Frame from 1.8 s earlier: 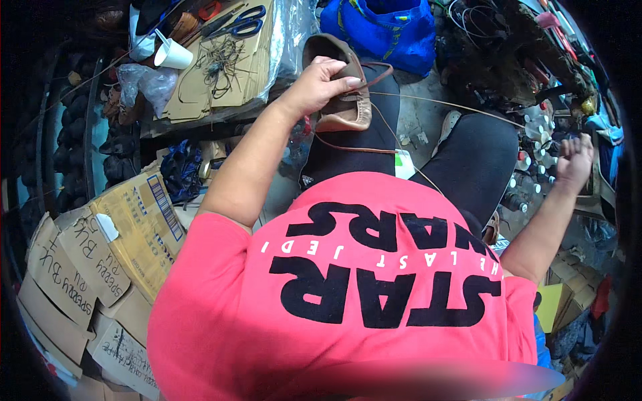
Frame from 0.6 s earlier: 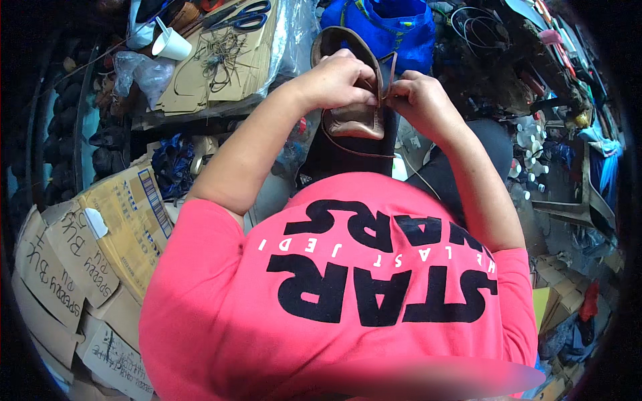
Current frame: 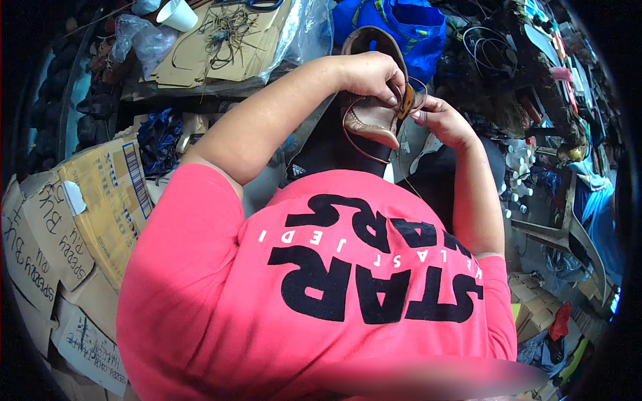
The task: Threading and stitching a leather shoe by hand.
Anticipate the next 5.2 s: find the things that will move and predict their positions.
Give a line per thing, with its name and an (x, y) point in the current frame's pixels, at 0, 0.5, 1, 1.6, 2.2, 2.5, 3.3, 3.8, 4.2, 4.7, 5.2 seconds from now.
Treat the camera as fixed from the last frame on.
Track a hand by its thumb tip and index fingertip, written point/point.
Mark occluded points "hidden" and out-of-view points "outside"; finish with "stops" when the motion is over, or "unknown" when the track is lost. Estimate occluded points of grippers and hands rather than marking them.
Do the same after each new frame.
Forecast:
brown leather shoe upper: (373, 106) (375, 106) (371, 102) (368, 80) (359, 97) (359, 87) (368, 87) (371, 92) (371, 95) (370, 100) (378, 97)
tan stitching thread with needles: (409, 184) (408, 180) (409, 108) (410, 173) (423, 180) (213, 49) (450, 125) (473, 139) (424, 169) (398, 105) (406, 106)
left hand: (390, 104)/(398, 100) (391, 104)/(400, 99) (388, 101)/(397, 96) (367, 103)/(369, 94) (362, 48)/(371, 49) unknown
right hand: (412, 115)/(405, 109) (411, 113)/(406, 107) (413, 113)/(414, 111) (375, 120)/(380, 73) (372, 113)/(368, 70) (372, 113)/(370, 69) (507, 163)/(505, 165) (576, 214)/(577, 205) (459, 125)/(455, 115) (405, 112)/(403, 102) (409, 116)/(405, 107)

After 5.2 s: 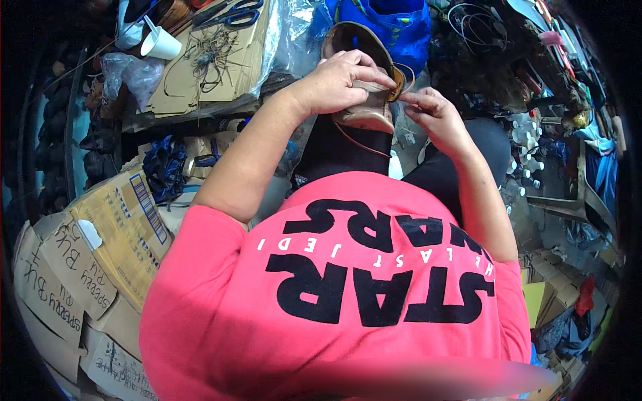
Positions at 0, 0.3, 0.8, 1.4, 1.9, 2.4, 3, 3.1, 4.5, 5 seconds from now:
brown leather shoe upper: (369, 94) (375, 89) (393, 91) (427, 132) (423, 149) stops
tan stitching thread with needles: (399, 98) (398, 101) (393, 102) (376, 101) (507, 124) (466, 199) (493, 194) (454, 157) (401, 125) (511, 152)
left hand: (359, 94)/(387, 84) (372, 94)/(391, 84) (391, 83)/(388, 80) (219, 21)/(221, 11) (405, 119)/(403, 100) (474, 203)/(464, 176) (396, 73)/(392, 62) (323, 46)/(322, 40) (361, 130)/(334, 119) (508, 83)/(501, 55)
right hand: (404, 108)/(399, 99) (395, 100)/(394, 91) (408, 104)/(417, 66) (460, 170)/(470, 140) (605, 213)/(612, 187) (470, 230)/(470, 213) (540, 208)/(547, 203) (556, 222)/(558, 215) (500, 194)/(496, 199) (504, 176)/(484, 165)

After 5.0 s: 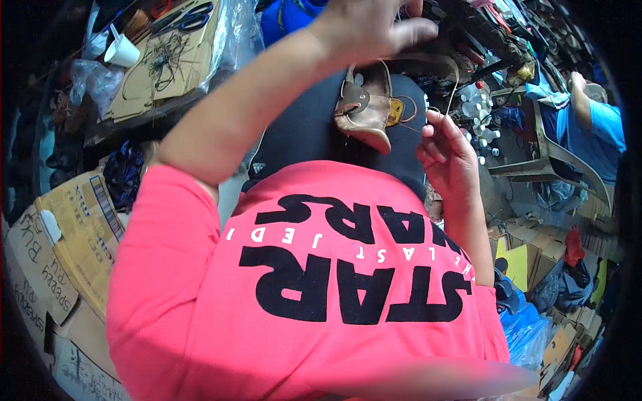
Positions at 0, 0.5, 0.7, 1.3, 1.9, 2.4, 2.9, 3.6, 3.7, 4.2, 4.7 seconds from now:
blue-handled scissors: (185, 19) (185, 19) (185, 19) (185, 19) (185, 19) (185, 19) (185, 19) (173, 20) (176, 14) (127, 1) (460, 93)
tan stitching thread with needles: (449, 90) (414, 123) (399, 142) (349, 101) (404, 181) (281, 164) (286, 157) (297, 159) (299, 156) (300, 163) (300, 163)
left hand: (428, 25)/(416, 4) (412, 134)/(418, 126) (398, 130)/(381, 124) (288, 63)/(262, 67) (376, 90)/(375, 83) (354, 53)/(344, 43) (209, 16)/(202, 8) (205, 21)/(201, 18) (211, 11)/(206, 9) outside (392, 131)/(403, 101)
right hand: (451, 121)/(428, 115) (433, 133)/(411, 136) (428, 139)/(410, 138) (427, 163)/(435, 180) (443, 179)/(388, 141) (547, 375)/(532, 384) (476, 216)/(480, 101) (401, 63)/(407, 103) (401, 62)/(406, 100) (389, 48)/(354, 54) (450, 119)/(434, 96)

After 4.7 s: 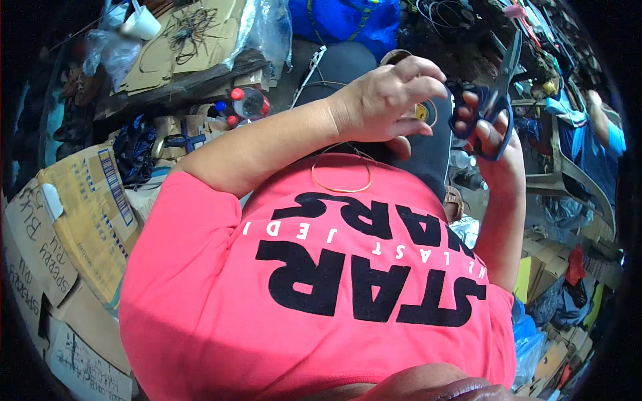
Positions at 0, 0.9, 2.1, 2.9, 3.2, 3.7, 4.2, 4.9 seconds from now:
brown leather shoe upper: (399, 112) (398, 105) (379, 117) stops
blue-handled scissors: (496, 100) (447, 176) (435, 101) outside (153, 51) (162, 43) stops
tan stitching thread with needles: (339, 188) (344, 172) (328, 171) (274, 93) (293, 73) (337, 36) outside (403, 43)
left hand: (426, 128)/(440, 100) (394, 104)/(385, 104) (401, 102)/(405, 107) outside/(216, 9) (167, 36)/(166, 44) (183, 1)/(187, 11) (369, 29)/(369, 43) (384, 43)/(393, 40)
right hand: (482, 124)/(467, 99) (486, 191)/(444, 201) (435, 140)/(422, 116) (426, 109)/(409, 109) (418, 110)/(406, 112) (421, 100)/(411, 98) (388, 22)/(369, 16) (400, 54)/(386, 56)

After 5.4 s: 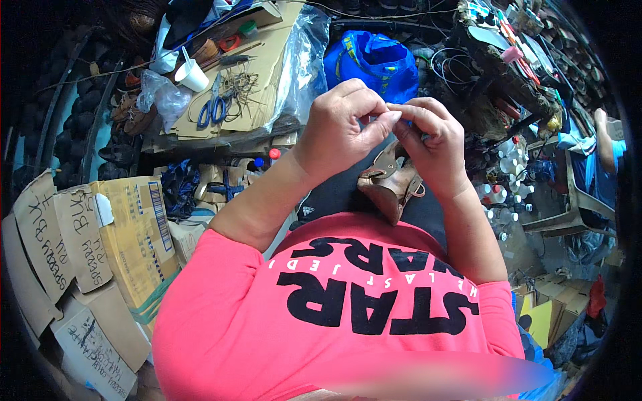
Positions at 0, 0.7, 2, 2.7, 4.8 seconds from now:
tan stitching thread with needles: (395, 110) (394, 138) (401, 134) (399, 134) hidden
left hand: (389, 117)/(380, 114) (394, 117)/(397, 116) (394, 135)/(396, 131) (389, 137)/(392, 128) (441, 146)/(432, 157)
right hand: (395, 120)/(392, 111) (411, 117)/(403, 116) (407, 134)/(401, 131) (409, 131)/(397, 129) unknown

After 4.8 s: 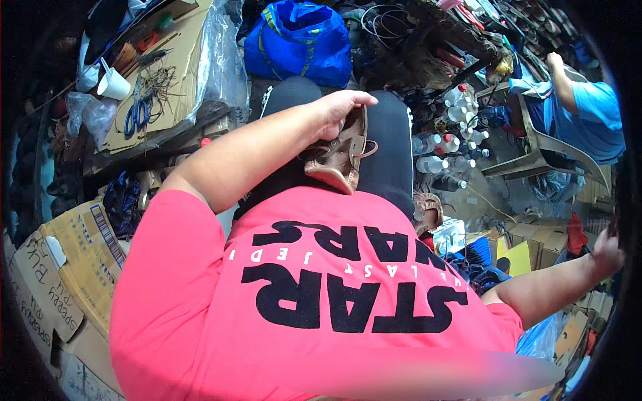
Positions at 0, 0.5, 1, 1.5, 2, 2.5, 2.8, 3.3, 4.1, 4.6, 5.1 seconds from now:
brown leather shoe upper: (341, 150) (415, 95) (318, 88) (279, 101) (272, 115) (326, 111) (343, 105) (361, 137) (346, 131) stops
left hand: (379, 101)/(372, 114) (377, 65)/(405, 74) (367, 119)/(373, 105) (300, 90)/(332, 90) (299, 107)/(308, 114) (337, 101)/(344, 104) (382, 124)/(387, 112) (362, 107)/(380, 117) (337, 101)/(357, 110) stops

